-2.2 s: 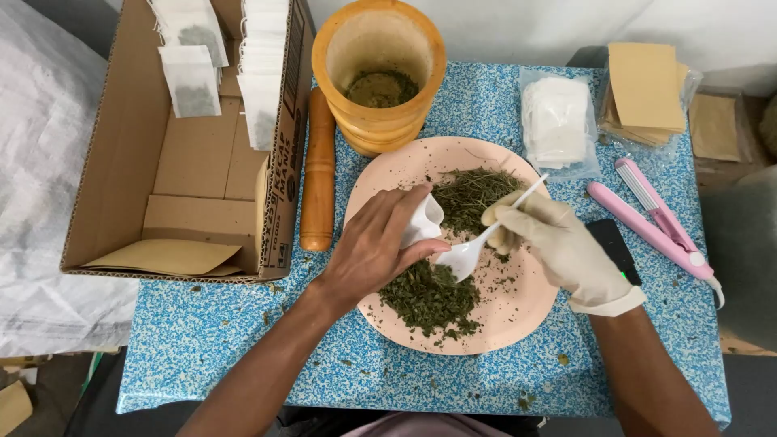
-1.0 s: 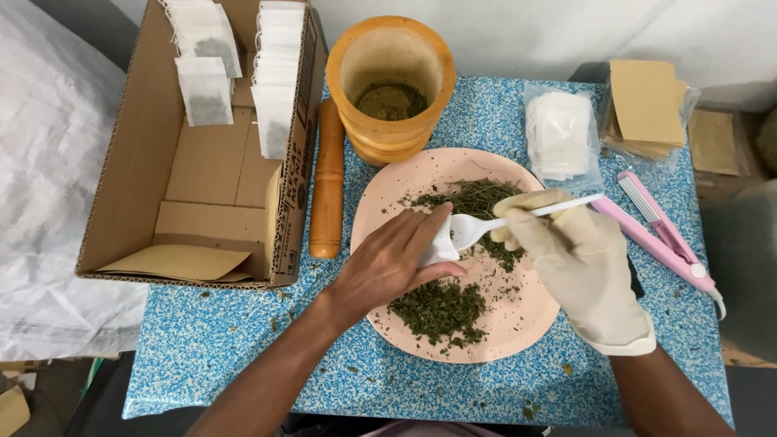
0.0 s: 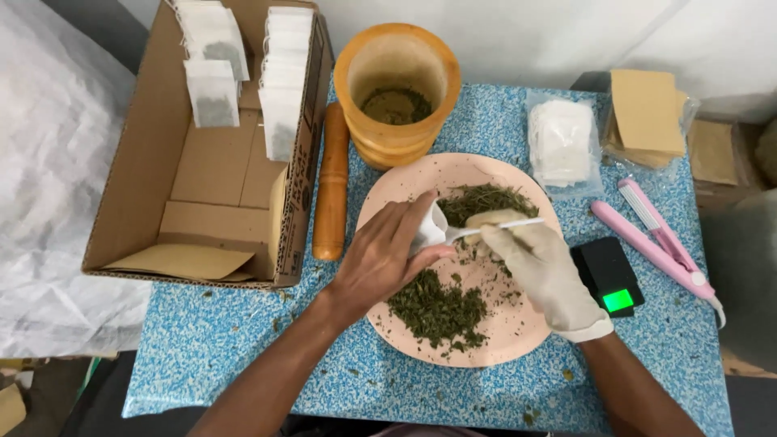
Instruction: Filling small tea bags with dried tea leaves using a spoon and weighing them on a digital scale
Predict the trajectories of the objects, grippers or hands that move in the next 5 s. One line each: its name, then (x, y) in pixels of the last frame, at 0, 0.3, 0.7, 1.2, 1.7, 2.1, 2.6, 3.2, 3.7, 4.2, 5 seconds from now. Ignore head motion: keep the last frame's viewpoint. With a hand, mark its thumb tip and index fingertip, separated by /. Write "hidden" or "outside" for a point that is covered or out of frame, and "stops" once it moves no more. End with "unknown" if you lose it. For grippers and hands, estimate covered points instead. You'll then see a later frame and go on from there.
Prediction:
white plastic spoon: (478, 231) (468, 251) (473, 250) (520, 237) (534, 220) (533, 220) (503, 231) (540, 239) (466, 293) stops
white drawstring tea bag with leaves: (431, 228) (431, 228) (432, 230) (435, 238) (444, 248) (444, 248) (445, 246) (432, 236) (426, 233) (440, 262) (467, 236)
left hand: (455, 254)/(438, 194) (457, 255)/(438, 193) (457, 253)/(441, 192) (459, 265)/(445, 199) (466, 280)/(456, 212) (467, 282)/(457, 207) (464, 280)/(451, 211) (460, 263)/(441, 197) (455, 252)/(432, 191) (470, 274)/(464, 210) (452, 243)/(449, 247)
right hand: (489, 228)/(469, 228) (486, 237)/(464, 240) (488, 236)/(468, 239) (544, 210)/(534, 211) (564, 199)/(559, 199) (563, 200)/(555, 200) (502, 239)/(487, 227) (556, 240)/(538, 250) (472, 353)/(468, 286) (426, 287)/(442, 274) (491, 226)/(490, 218)

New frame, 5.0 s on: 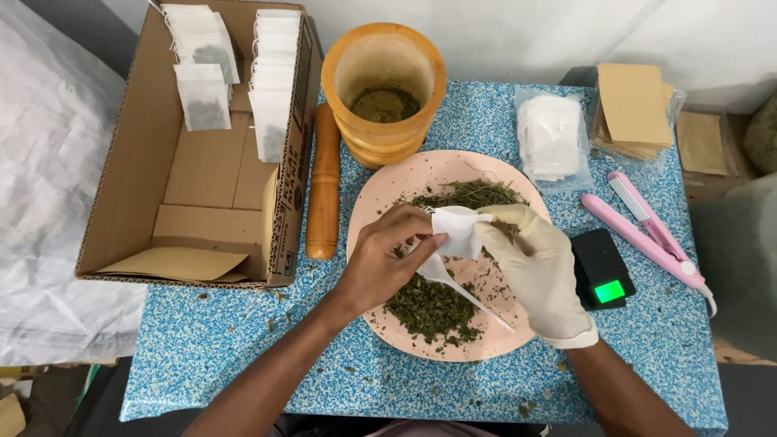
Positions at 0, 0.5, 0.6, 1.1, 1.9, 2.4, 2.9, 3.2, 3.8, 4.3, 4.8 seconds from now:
white drawstring tea bag with leaves: (456, 232) (456, 236) (457, 238) (456, 230) (459, 221) (464, 221) (462, 221) (469, 229) (482, 232) (478, 225) (456, 219)
right hand: (480, 221)/(478, 214) (480, 230)/(471, 227) (481, 232)/(472, 228) (446, 257)/(451, 230) (453, 239)/(460, 227) (454, 231)/(456, 219) (448, 256)/(457, 229) (447, 257)/(453, 228) (446, 246)/(449, 221) (445, 252)/(444, 235) (442, 241)/(449, 232)

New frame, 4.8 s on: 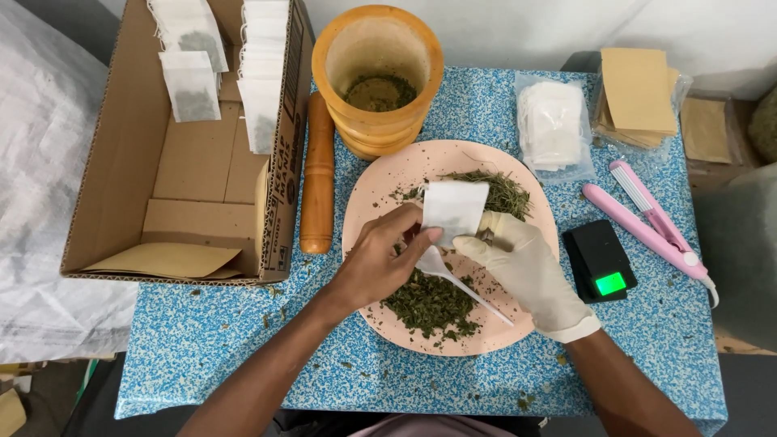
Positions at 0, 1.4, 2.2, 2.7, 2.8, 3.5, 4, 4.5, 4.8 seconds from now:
white drawstring tea bag with leaves: (453, 211) (466, 221) (462, 224) (469, 229) (467, 229) (453, 213) (450, 215) (454, 234) (449, 231)
left hand: (439, 233)/(437, 238) (440, 238)/(443, 241) (439, 235)/(444, 234) (448, 243)/(448, 239) (446, 239)/(445, 239) (432, 226)/(427, 233) (443, 237)/(433, 234) (443, 236)/(439, 240) (423, 219)/(431, 219)
right hand: (439, 234)/(446, 225) (450, 235)/(455, 215) (436, 258)/(437, 232) (438, 252)/(444, 232) (438, 252)/(442, 235) (440, 235)/(450, 233) (449, 239)/(456, 237) (443, 251)/(452, 241) (444, 249)/(450, 242)

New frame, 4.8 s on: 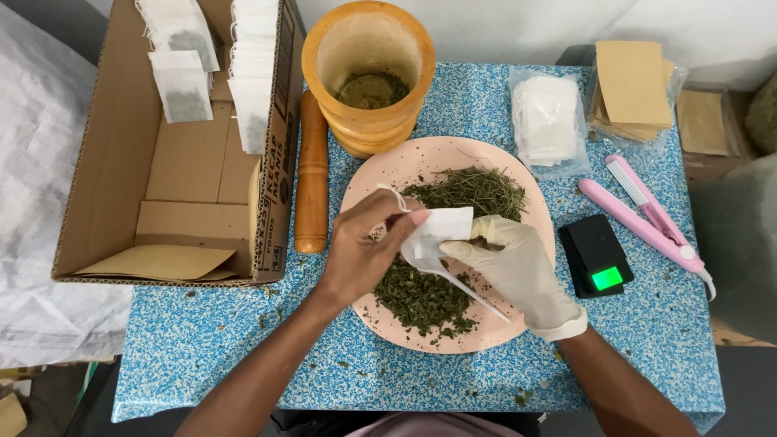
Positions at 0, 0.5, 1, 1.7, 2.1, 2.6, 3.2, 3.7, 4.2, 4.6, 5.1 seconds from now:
white drawstring tea bag with leaves: (443, 228) (441, 229) (440, 227) (440, 229) (438, 229) (438, 230) (437, 231) (437, 231) (438, 230) (440, 234) (607, 233)
left hand: (417, 217)/(424, 216) (379, 190)/(390, 189) (350, 176)/(362, 178) (416, 217)/(427, 208) (403, 203)/(401, 202) (385, 193)/(386, 197) (352, 176)/(357, 188) (423, 217)/(416, 196) (422, 218)/(422, 210) (425, 222)/(430, 218) (421, 225)/(431, 210)
right hand: (439, 246)/(445, 239) (433, 249)/(441, 242) (443, 244)/(451, 239) (436, 245)/(446, 243) (436, 247)/(445, 242) (444, 246)/(451, 240) (440, 249)/(447, 245) (434, 250)/(441, 245) (438, 249)/(445, 242) (437, 236)/(441, 228) (614, 231)/(607, 240)

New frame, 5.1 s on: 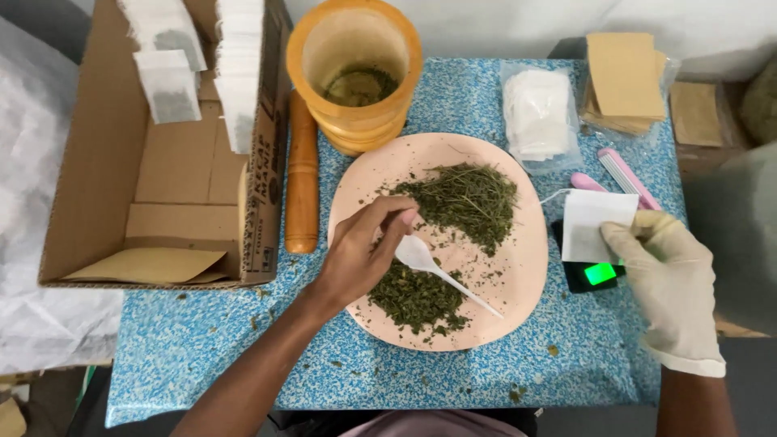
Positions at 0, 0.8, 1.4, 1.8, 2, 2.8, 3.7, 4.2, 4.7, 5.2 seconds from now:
white drawstring tea bag with leaves: (597, 226) (596, 222) (608, 220) (518, 214) (423, 215) (223, 109) (242, 131) (235, 134) stops
left hand: (409, 224)/(419, 207) (398, 222)/(406, 201) (400, 221)/(409, 203) (436, 239)/(430, 198) (419, 247)/(416, 202) (214, 124)/(207, 131) (251, 132)/(220, 136) (328, 146)/(318, 134) (523, 146)/(529, 126) (520, 136)/(517, 146)
right hand: (604, 224)/(597, 233) (620, 224)/(647, 221) (626, 220)/(651, 210) (528, 224)/(541, 205) (437, 228)/(447, 210) (226, 88)/(226, 73) (284, 82)/(263, 69) (473, 179)/(480, 171) (528, 156)/(539, 135) (551, 150)/(556, 146)

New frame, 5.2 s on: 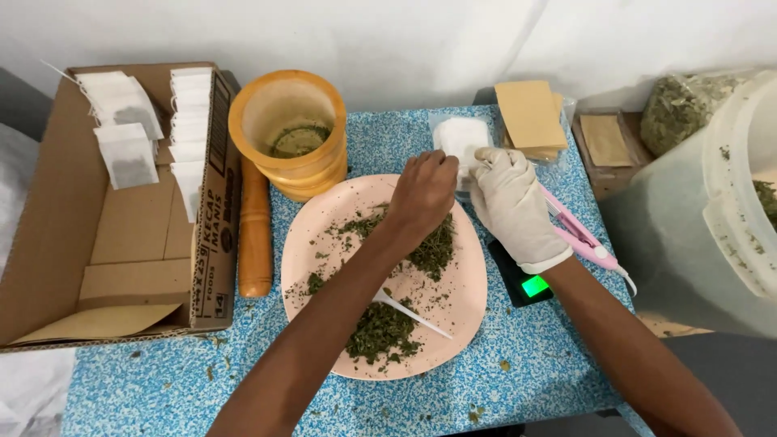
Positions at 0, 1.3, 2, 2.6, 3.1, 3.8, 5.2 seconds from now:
empty white drawstring tea bag: hidden (493, 214) (372, 251) (387, 238) (371, 243) (370, 244) (368, 267)
left hand: (451, 171)/(450, 179) (438, 208)/(441, 152) (365, 239)/(370, 255) (357, 244)/(363, 245) (375, 257)/(374, 256) (375, 261)/(385, 253) (359, 257)/(369, 258)
right hand: (478, 181)/(482, 176) (519, 203)/(515, 190) (388, 242)/(388, 228) (415, 233)/(415, 226) (391, 261)/(388, 249) (375, 279)/(387, 254) (391, 269)/(378, 259)

